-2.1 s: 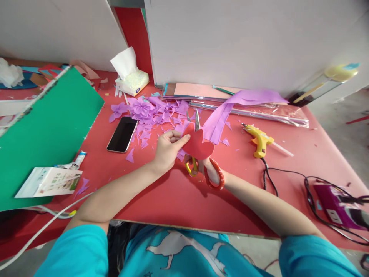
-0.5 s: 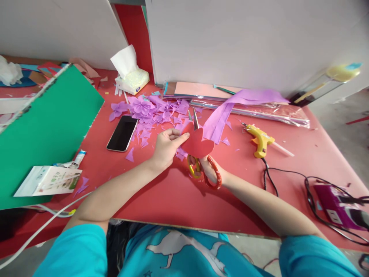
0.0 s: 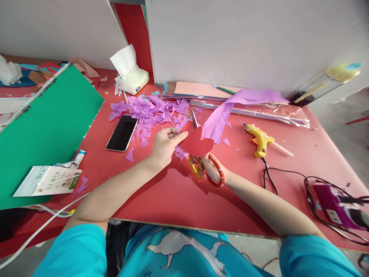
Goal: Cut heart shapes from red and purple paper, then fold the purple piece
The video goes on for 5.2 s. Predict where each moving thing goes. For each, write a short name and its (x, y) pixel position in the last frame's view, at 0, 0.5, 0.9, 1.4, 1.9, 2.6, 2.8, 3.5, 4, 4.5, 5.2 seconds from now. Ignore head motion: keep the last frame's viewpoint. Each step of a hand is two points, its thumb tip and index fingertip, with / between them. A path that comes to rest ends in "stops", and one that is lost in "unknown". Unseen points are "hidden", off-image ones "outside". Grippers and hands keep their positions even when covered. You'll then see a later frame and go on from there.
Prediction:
scissors with red and yellow handles: (201, 157) (205, 146) (209, 137) (212, 137) (208, 140) (202, 140) (200, 139) (200, 140) (201, 141) (220, 143) (222, 143)
red heart cutout layered with purple paper: (196, 142) (192, 139) (192, 162) (187, 157) (183, 147) (175, 132) (172, 130) (176, 133) (176, 132) (190, 147) (191, 147)
left hand: (189, 132)/(181, 136) (187, 130)/(178, 133) (195, 154)/(188, 149) (192, 148)/(187, 148) (191, 142)/(187, 142) (180, 124)/(176, 123) (177, 120)/(172, 118) (179, 122)/(174, 124) (180, 121)/(176, 123) (192, 136)/(186, 139) (193, 137)/(189, 140)

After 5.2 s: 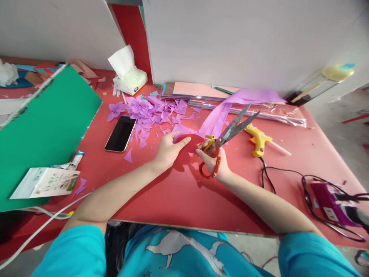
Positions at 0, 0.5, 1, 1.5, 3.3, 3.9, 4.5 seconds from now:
scissors with red and yellow handles: (220, 142) (222, 142) (220, 142) (202, 141) hidden (197, 143) (195, 143)
red heart cutout layered with purple paper: (189, 147) (189, 147) (189, 146) (176, 133) (178, 135) (172, 132) (170, 133)
left hand: (191, 137)/(187, 140) (192, 137)/(187, 139) (191, 136)/(187, 138) (179, 123)/(177, 121) (182, 125)/(179, 123) (175, 125)/(175, 119) (174, 125)/(176, 121)
right hand: (196, 149)/(202, 149) (198, 147)/(203, 148) (199, 146)/(202, 149) (198, 151)/(194, 154) unknown

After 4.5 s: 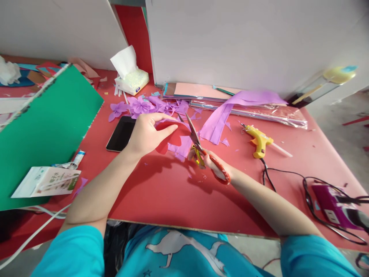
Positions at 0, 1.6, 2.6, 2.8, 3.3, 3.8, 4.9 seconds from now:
red heart cutout layered with purple paper: (172, 134) (172, 134) (171, 134) (170, 134) (168, 136) (169, 139) (173, 143)
left hand: (176, 126)/(178, 121) (175, 127)/(172, 121) (174, 128)/(170, 106) (173, 128)/(170, 106) (172, 129)/(171, 108) (175, 132)/(174, 112) (178, 135)/(177, 109)
right hand: (207, 157)/(193, 162) (203, 154)/(200, 166) (197, 155)/(205, 165) (197, 155)/(205, 165) (196, 156)/(207, 162) (196, 151)/(200, 161) (207, 156)/(197, 166)

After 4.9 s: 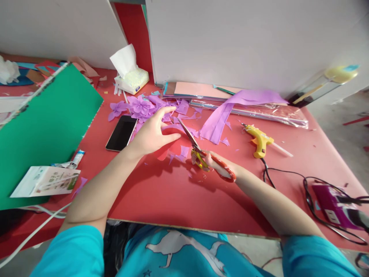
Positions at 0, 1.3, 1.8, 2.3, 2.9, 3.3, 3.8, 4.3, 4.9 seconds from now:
scissors with red and yellow handles: (197, 148) (197, 147) (197, 148) (197, 148) (198, 149) (198, 149) (198, 149) (202, 142) (212, 143)
red heart cutout layered with purple paper: (173, 142) (172, 142) (171, 143) (171, 143) (169, 144) (168, 144) (168, 143) (174, 148) (184, 156)
left hand: (178, 134)/(177, 108) (177, 134)/(176, 108) (178, 136)/(176, 109) (178, 136)/(177, 110) (178, 137)/(178, 112) (178, 137)/(178, 113) (177, 137)/(178, 114) (183, 144)/(183, 118) (192, 153)/(194, 140)
right hand: (207, 156)/(197, 165) (198, 155)/(207, 164) (197, 159)/(208, 162) (197, 157)/(209, 163) (200, 159)/(209, 162) (199, 158)/(211, 161) (201, 161)/(209, 162) (197, 155)/(207, 160) (195, 156)/(205, 155)

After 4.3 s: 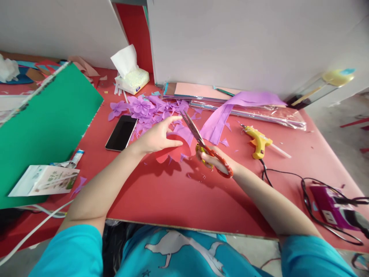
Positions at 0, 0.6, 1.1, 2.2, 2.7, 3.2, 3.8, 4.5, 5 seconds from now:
scissors with red and yellow handles: (202, 142) (211, 143) (223, 153) (224, 157) (224, 158) (224, 157) (225, 157) (227, 157) (228, 155)
red heart cutout layered with purple paper: (174, 148) (183, 156) (191, 157) (191, 158) (192, 157) (191, 155) (193, 157) (193, 151) (193, 157)
left hand: (183, 144)/(183, 119) (192, 154)/(193, 140) (189, 151)/(184, 148) (187, 154)/(183, 147) (187, 155)/(183, 147) (186, 153)/(181, 146) (188, 155)/(183, 148) (187, 151)/(180, 146) (189, 156)/(184, 151)
right hand: (196, 156)/(206, 161) (195, 156)/(205, 155) (202, 158)/(211, 163) (202, 158)/(209, 162) (203, 157)/(209, 160) (203, 157)/(210, 160) (205, 157)/(211, 160) stops

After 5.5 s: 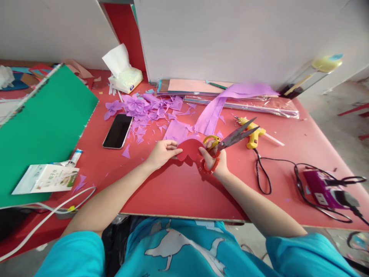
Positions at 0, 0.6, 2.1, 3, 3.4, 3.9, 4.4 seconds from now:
scissors with red and yellow handles: (220, 146) (220, 146) (216, 150) (216, 149) (216, 149) (215, 150) (212, 152)
red heart cutout layered with purple paper: (190, 150) (190, 150) (187, 152) (186, 150) (186, 150) (187, 155) (186, 158)
left hand: (185, 150)/(179, 148) (184, 150)/(180, 148) (189, 152)/(186, 150) (187, 149)/(183, 146) (186, 148)/(183, 146) (189, 154)/(188, 151) (188, 154)/(187, 152)
right hand: (200, 148)/(206, 149) (200, 148)/(205, 149) (197, 151)/(203, 152) (198, 150)/(203, 152) (198, 150)/(203, 153) (196, 151)/(202, 152) (194, 153)/(200, 154)

